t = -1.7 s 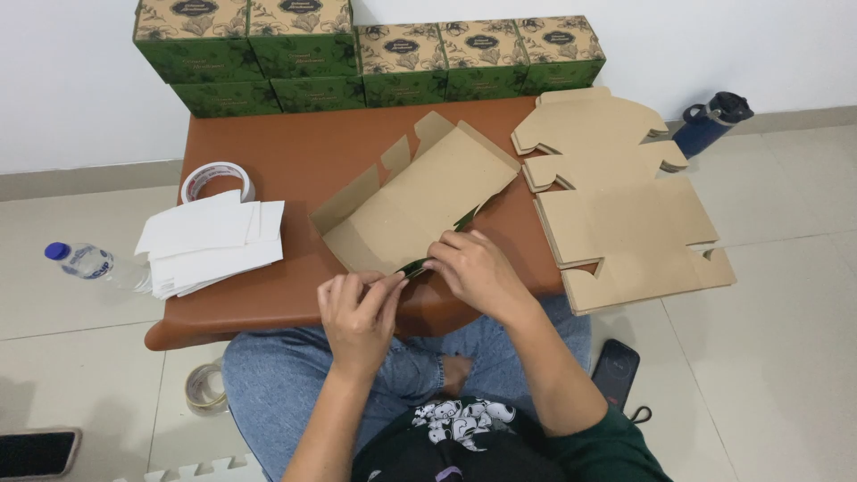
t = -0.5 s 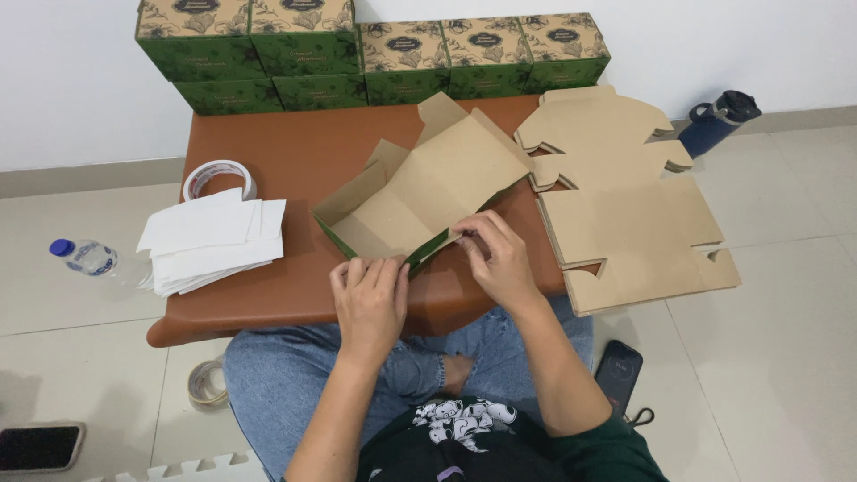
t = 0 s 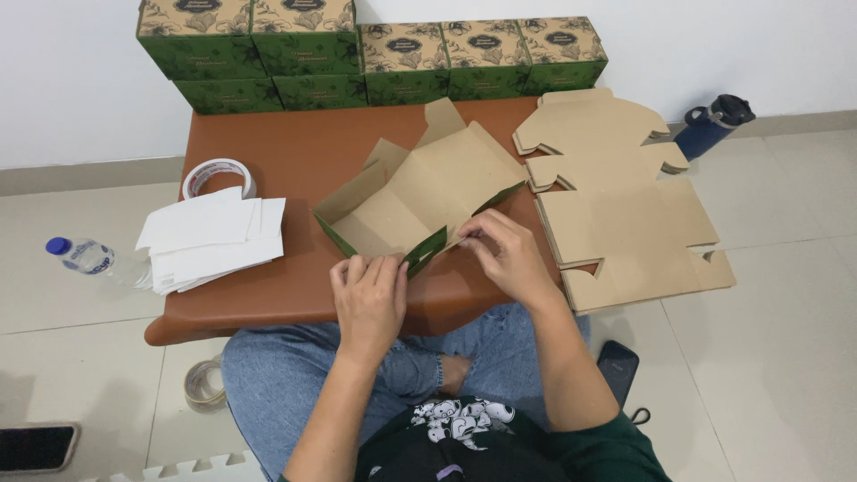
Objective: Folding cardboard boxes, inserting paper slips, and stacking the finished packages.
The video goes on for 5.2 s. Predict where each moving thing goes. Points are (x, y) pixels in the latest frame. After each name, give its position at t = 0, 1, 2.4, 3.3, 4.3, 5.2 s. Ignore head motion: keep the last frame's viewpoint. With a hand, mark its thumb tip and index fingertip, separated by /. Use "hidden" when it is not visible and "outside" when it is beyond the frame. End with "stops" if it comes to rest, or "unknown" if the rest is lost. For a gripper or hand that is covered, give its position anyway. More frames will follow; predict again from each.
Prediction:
green and tan floral cardboard box: (412, 205) (397, 199) (404, 213) (425, 214) (421, 187) (421, 187)
white paper slip: (200, 224) (200, 224) (200, 224) (200, 224) (200, 224) (174, 221)
left hand: (404, 263)/(401, 263) (411, 276)/(413, 274) (372, 247)/(377, 249) (387, 276)/(391, 241) (366, 255)/(354, 227) (202, 253)/(182, 227)
right hand: (462, 240)/(459, 238) (442, 247)/(431, 254) (434, 280)/(425, 275) (436, 283)/(419, 250) (438, 245)/(446, 220) (234, 230)/(227, 232)

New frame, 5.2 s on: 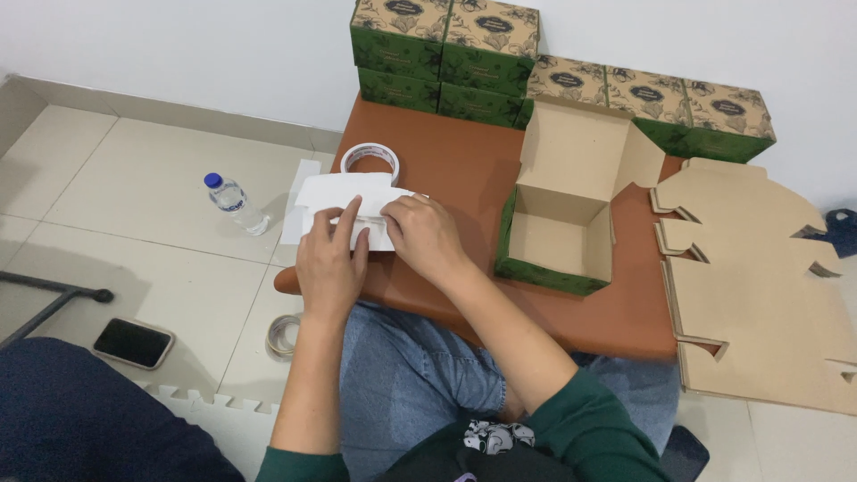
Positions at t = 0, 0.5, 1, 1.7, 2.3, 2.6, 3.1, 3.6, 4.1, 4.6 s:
green and tan floral cardboard box: (560, 217) (560, 217) (560, 217) (560, 217) (560, 217) (560, 217) (580, 223) (587, 224) (586, 244) (586, 244)
white paper slip: (351, 195) (406, 199) (565, 209) (559, 251) (555, 250) (566, 251) (589, 253) stops
left hand: (363, 229)/(357, 203) (358, 193)/(354, 197) (505, 197)/(505, 169) (514, 230)/(522, 235) (515, 230)/(519, 227) (530, 225)/(534, 222) (534, 136)/(536, 129) (533, 225)/(532, 169) (544, 241)/(522, 189) (539, 226)/(537, 208)
right hand: (392, 218)/(386, 217) (464, 183)/(453, 177) (612, 220)/(607, 206) (587, 232)/(588, 239) (591, 246)/(582, 240) (587, 233)/(584, 231) (672, 164)/(673, 160) (638, 245)/(652, 214) (639, 257)/(675, 221) (642, 244)/(649, 231)

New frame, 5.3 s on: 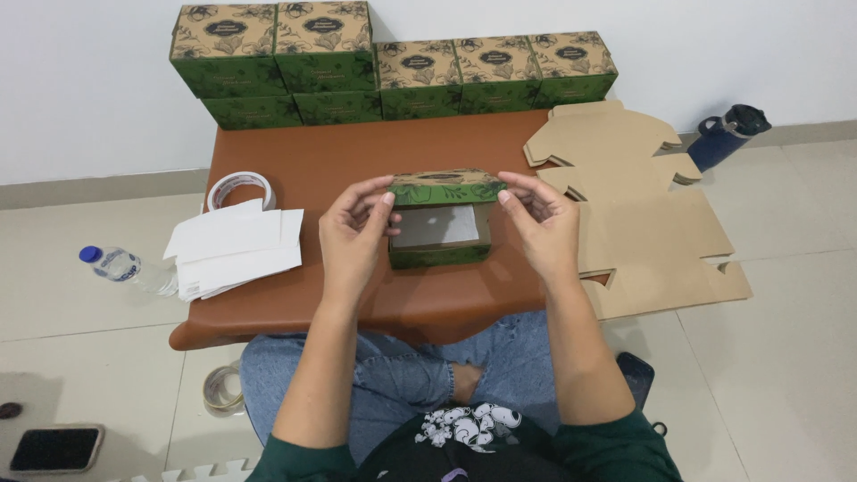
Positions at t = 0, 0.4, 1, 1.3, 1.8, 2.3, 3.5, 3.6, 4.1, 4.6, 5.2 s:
green and tan floral cardboard box: (441, 217) (437, 217) (437, 214) (436, 212) (434, 213) (434, 211) (437, 186) (440, 158) (430, 53) (421, 33) (418, 21)
left hand: (388, 197)/(390, 179) (386, 227)/(389, 210) (381, 192)/(385, 178) (392, 235)/(391, 219) (389, 240)/(391, 224) (390, 237)/(392, 229) (394, 229)/(386, 201) (395, 203)/(386, 175) (392, 94)/(381, 71) (385, 69)/(372, 53) (375, 47)/(372, 30)
right hand: (503, 196)/(502, 176) (493, 221)/(494, 201) (492, 203)/(493, 179) (481, 238)/(483, 217) (477, 244)/(473, 231) (480, 243)/(475, 230) (490, 222)/(483, 201) (495, 191)/(488, 168) (485, 75)/(478, 51) (472, 54)/(466, 33) (467, 44)/(460, 20)

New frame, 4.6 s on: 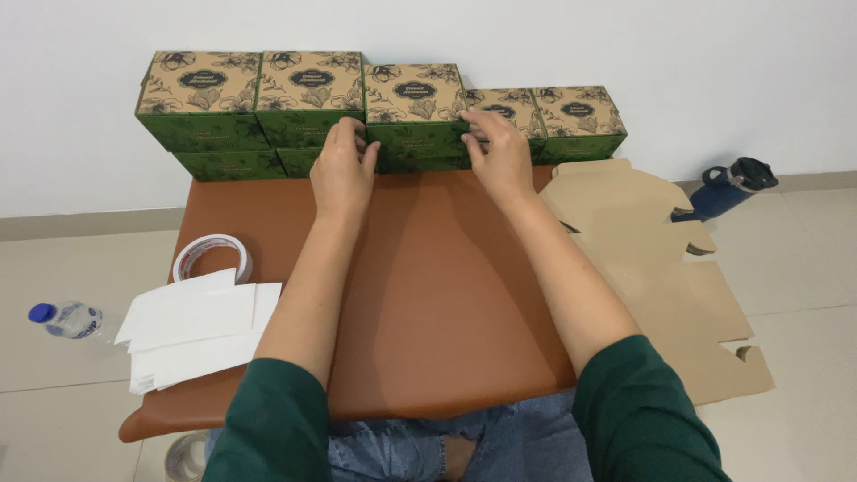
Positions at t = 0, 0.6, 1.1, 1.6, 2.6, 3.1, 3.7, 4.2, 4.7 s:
flat die-cut cardboard box blank: (649, 270) (649, 270) (649, 270) (649, 270) (649, 270) (649, 270) (630, 281) (638, 280) (461, 324)
left hand: (374, 147)/(361, 131) (364, 124)/(361, 109) (396, 169)/(390, 153) (427, 354)/(428, 314) (528, 395)/(532, 381) (636, 448)/(630, 396) (631, 383)/(641, 384) (635, 410)/(658, 414) outside
right hand: (470, 135)/(464, 114) (464, 124)/(457, 100) (465, 176)/(466, 141) (440, 367)/(439, 323) (628, 395)/(627, 350) (652, 423)/(664, 374) (685, 417)/(662, 373) (722, 410)/(698, 370) (520, 449)/(500, 434)

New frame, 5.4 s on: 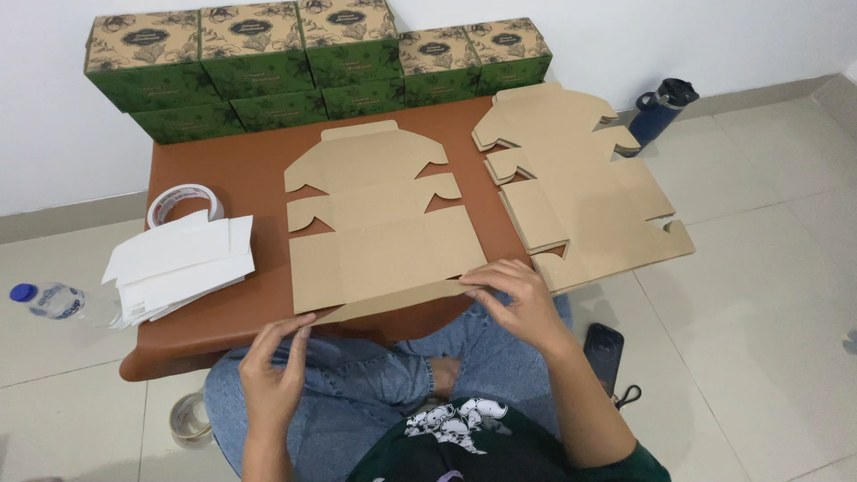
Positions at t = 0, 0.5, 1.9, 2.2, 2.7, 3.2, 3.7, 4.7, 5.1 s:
flat die-cut cardboard box blank: (380, 221) (373, 215) (376, 211) (370, 215) (377, 239) (379, 225) (376, 229) (379, 230) (374, 246)
left hand: (308, 333)/(309, 319) (300, 279)/(293, 277) (325, 276)/(325, 253) (349, 290)/(330, 254) (311, 340)/(329, 295) (308, 250)/(276, 232) (313, 252)/(269, 213) (314, 255)/(298, 230) (378, 333)/(350, 310)
right hand: (471, 294)/(463, 282) (444, 246)/(450, 228) (327, 335)/(335, 265) (387, 312)/(408, 249) (468, 297)/(443, 270) (442, 215)/(472, 165) (392, 231)/(402, 204) (396, 267)/(377, 253) (425, 239)/(414, 230)

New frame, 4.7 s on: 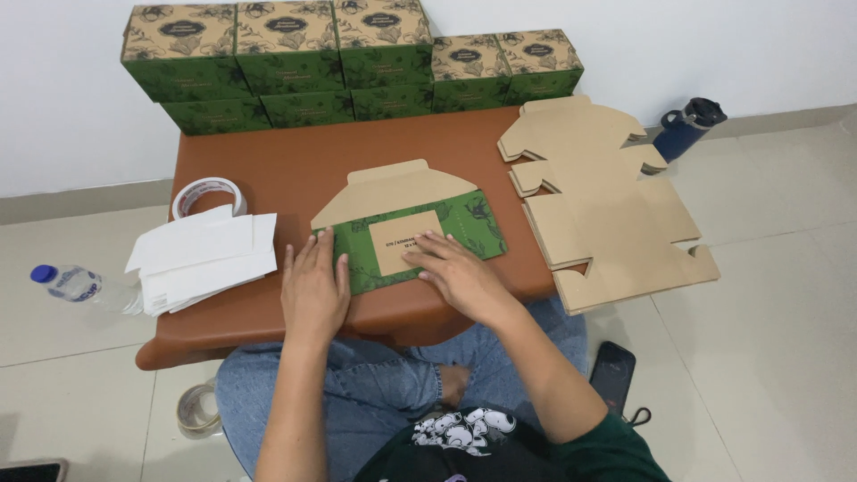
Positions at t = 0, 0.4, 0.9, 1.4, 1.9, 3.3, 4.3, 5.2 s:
flat die-cut cardboard box blank: (404, 234) (400, 251) (399, 259) (440, 252) (422, 238) (412, 238) (447, 231) (448, 236)
left hand: (342, 257)/(327, 230) (403, 339)/(376, 314) (362, 293)/(358, 264) (366, 292)/(359, 264) (337, 276)/(333, 236) (303, 242)/(290, 209) (473, 238)/(436, 199) (445, 186)/(418, 160)
right hand: (422, 274)/(404, 258) (452, 247)/(441, 237) (383, 289)/(404, 233) (516, 249)/(506, 227) (493, 254)/(478, 222) (454, 265)/(438, 246) (482, 256)/(489, 196) (492, 255)/(468, 231)

